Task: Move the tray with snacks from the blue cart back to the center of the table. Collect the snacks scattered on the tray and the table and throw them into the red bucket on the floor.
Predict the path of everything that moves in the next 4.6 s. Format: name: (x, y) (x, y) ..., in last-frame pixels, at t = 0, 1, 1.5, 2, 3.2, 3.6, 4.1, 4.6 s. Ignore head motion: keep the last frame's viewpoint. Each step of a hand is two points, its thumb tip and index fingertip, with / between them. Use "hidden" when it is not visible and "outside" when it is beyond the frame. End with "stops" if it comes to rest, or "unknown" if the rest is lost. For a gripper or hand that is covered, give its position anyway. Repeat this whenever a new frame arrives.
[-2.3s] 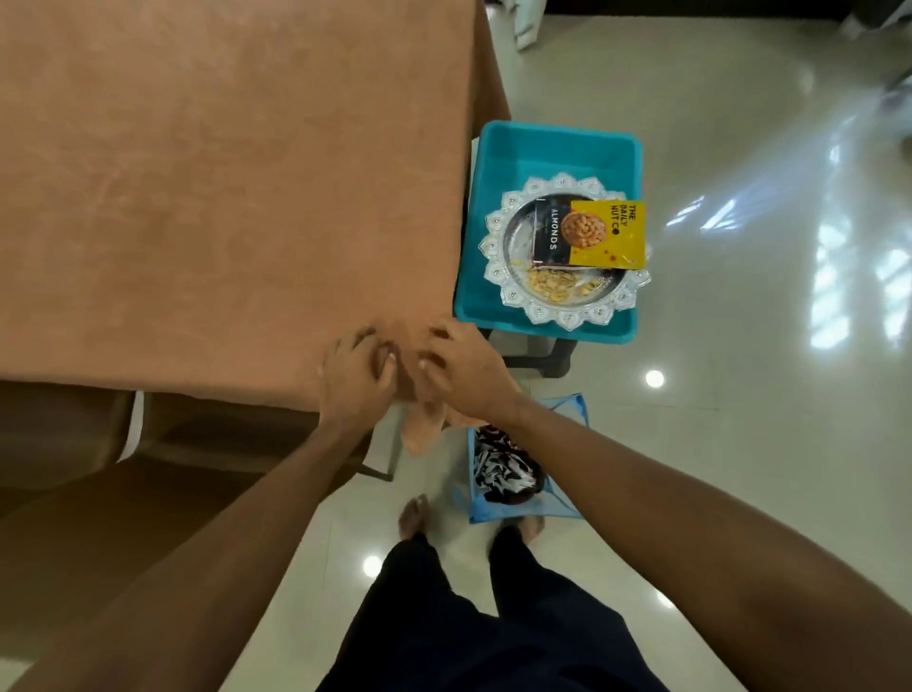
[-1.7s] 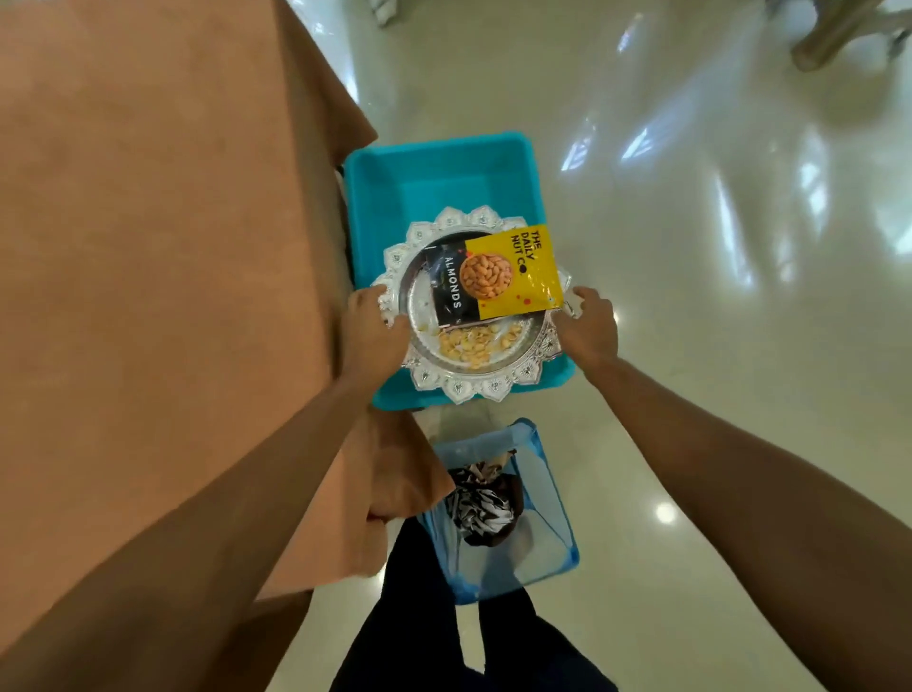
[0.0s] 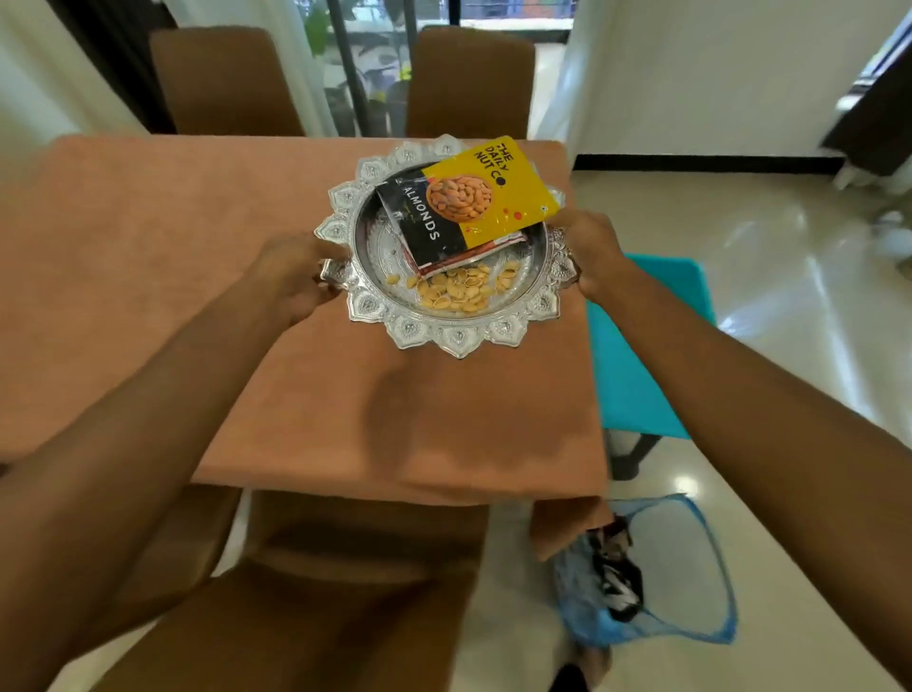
ornate silver pedestal tray: (449, 245) (144, 216) (218, 187) (222, 195) stops
yellow and black almond pouch: (467, 201) (467, 201) (467, 201) (467, 201) (203, 105) (119, 85) (122, 91) (147, 91)
red and white snack packet: (470, 257) (470, 257) (470, 257) (470, 257) (215, 122) (140, 114) (140, 119) (166, 118)
left hand: (353, 258)/(333, 244) (74, 225)/(54, 213) (159, 189)/(154, 175) (150, 188)/(144, 177) (205, 131)/(216, 113) (146, 116)/(152, 93) (141, 116)/(136, 95) (159, 111)/(151, 85)
right hand: (542, 225)/(539, 225) (249, 197)/(251, 195) (308, 181)/(309, 180) (306, 186)/(312, 191) (297, 193)/(323, 198) (246, 197)/(250, 185) (252, 202)/(252, 196) (182, 135)/(192, 130)

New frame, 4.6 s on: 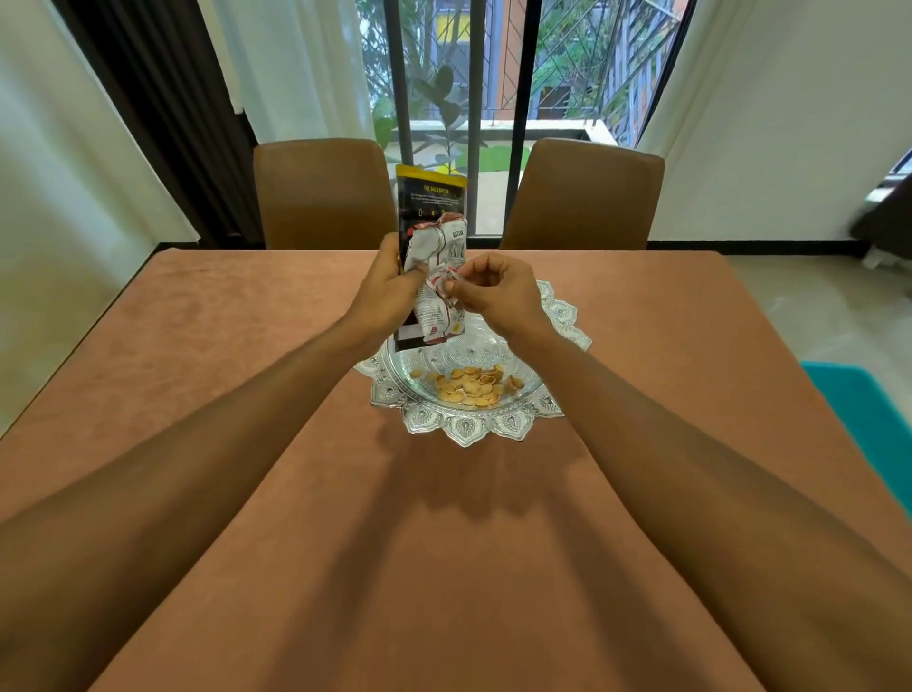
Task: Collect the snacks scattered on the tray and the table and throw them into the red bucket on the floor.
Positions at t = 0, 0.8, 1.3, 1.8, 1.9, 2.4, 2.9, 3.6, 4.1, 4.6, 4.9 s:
yellow and black almond pouch: (429, 245) (409, 233) (401, 245) (401, 247) (403, 248) (461, 269) (503, 300) (491, 300) (490, 304) (492, 303) (499, 314)
red and white snack packet: (439, 274) (421, 263) (414, 273) (412, 275) (414, 277) (466, 287) (509, 316) (497, 315) (499, 316) (500, 316) (505, 335)
left hand: (426, 265)/(427, 237) (405, 255)/(403, 228) (402, 263)/(398, 237) (399, 267)/(396, 239) (400, 269)/(396, 240) (447, 287)/(458, 260) (479, 306)/(494, 289) (480, 309)/(486, 300) (481, 312)/(488, 299) (484, 308)/(490, 294) (493, 330)/(499, 308)
right hand: (446, 289)/(456, 283) (406, 365)/(410, 370) (453, 359)/(441, 350) (462, 365)/(451, 370) (448, 364)/(438, 364) (470, 362)/(464, 359) (510, 351)/(519, 357) (462, 379)/(450, 371) (466, 364)/(463, 361) (448, 396)/(465, 406) (449, 388)/(484, 403)

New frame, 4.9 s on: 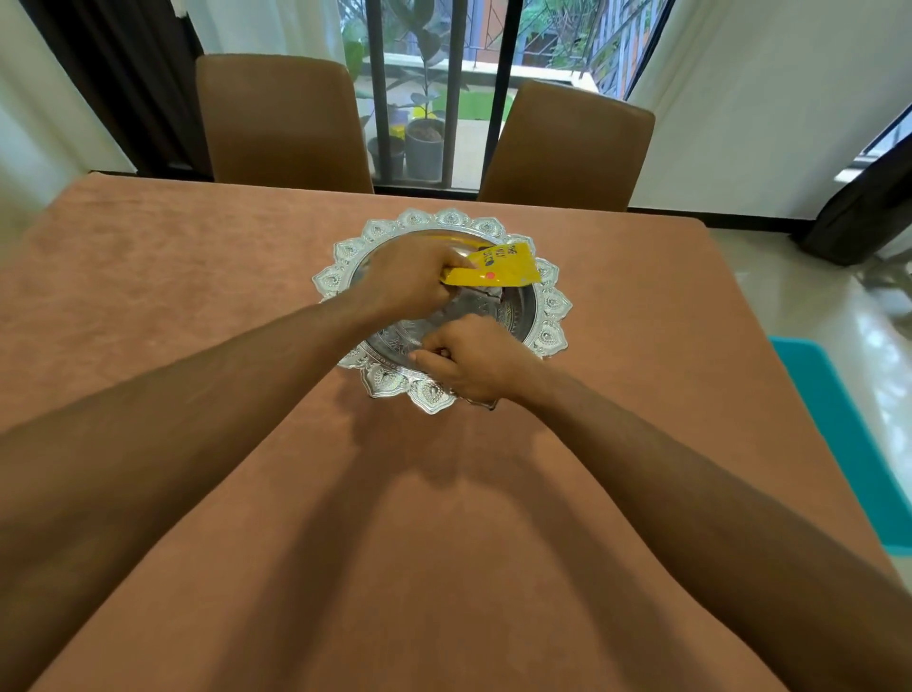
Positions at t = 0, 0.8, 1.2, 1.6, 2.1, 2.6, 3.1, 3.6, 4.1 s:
yellow and black almond pouch: (476, 268) (470, 278) (462, 280) (462, 282) (467, 277) stops
red and white snack packet: (480, 293) hidden hidden hidden (430, 319) stops
left hand: (467, 286)/(475, 262) (453, 307)/(462, 277) (474, 334)/(466, 280) (459, 324)/(455, 326) (528, 373)/(509, 348) (491, 364)/(476, 378) (492, 331)/(448, 367) (430, 273)/(422, 305) (447, 332)/(400, 345)
right hand: (416, 348)/(454, 367) (416, 344)/(456, 361) (466, 279)/(500, 326) (508, 286)/(545, 336) (520, 310)/(558, 350) (515, 310)/(555, 345) (515, 310)/(553, 348) (495, 315)/(535, 344) (474, 317)/(511, 343)

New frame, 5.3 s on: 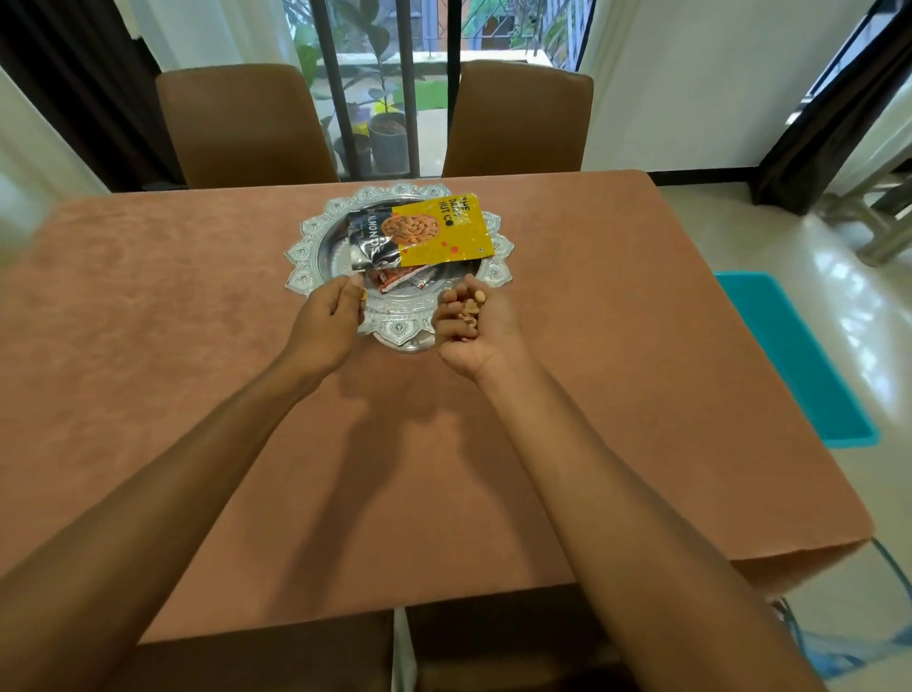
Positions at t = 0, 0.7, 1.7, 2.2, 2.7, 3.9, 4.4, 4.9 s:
left hand: (358, 277)/(358, 311) (495, 339)/(472, 352) (487, 385)/(483, 397) unknown
right hand: (455, 283)/(466, 296) (458, 324)/(434, 335) (534, 343)/(538, 368) unknown

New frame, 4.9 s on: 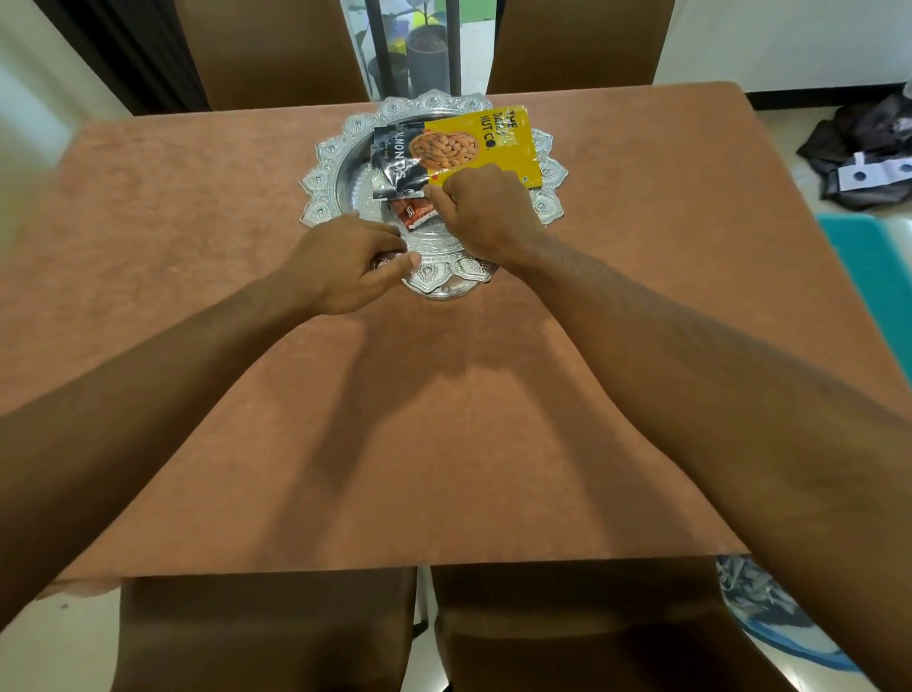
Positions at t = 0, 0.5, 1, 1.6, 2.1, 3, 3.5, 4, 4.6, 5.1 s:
left hand: (418, 247)/(395, 265) (411, 256)/(420, 252) (429, 275)/(430, 261) (418, 271)/(434, 253) (409, 236)/(414, 207) outside outside outside outside outside
right hand: (431, 180)/(464, 213) (431, 179)/(462, 211) (428, 184)/(461, 213) (431, 184)/(461, 215) (451, 143)/(466, 198) outside outside outside outside outside

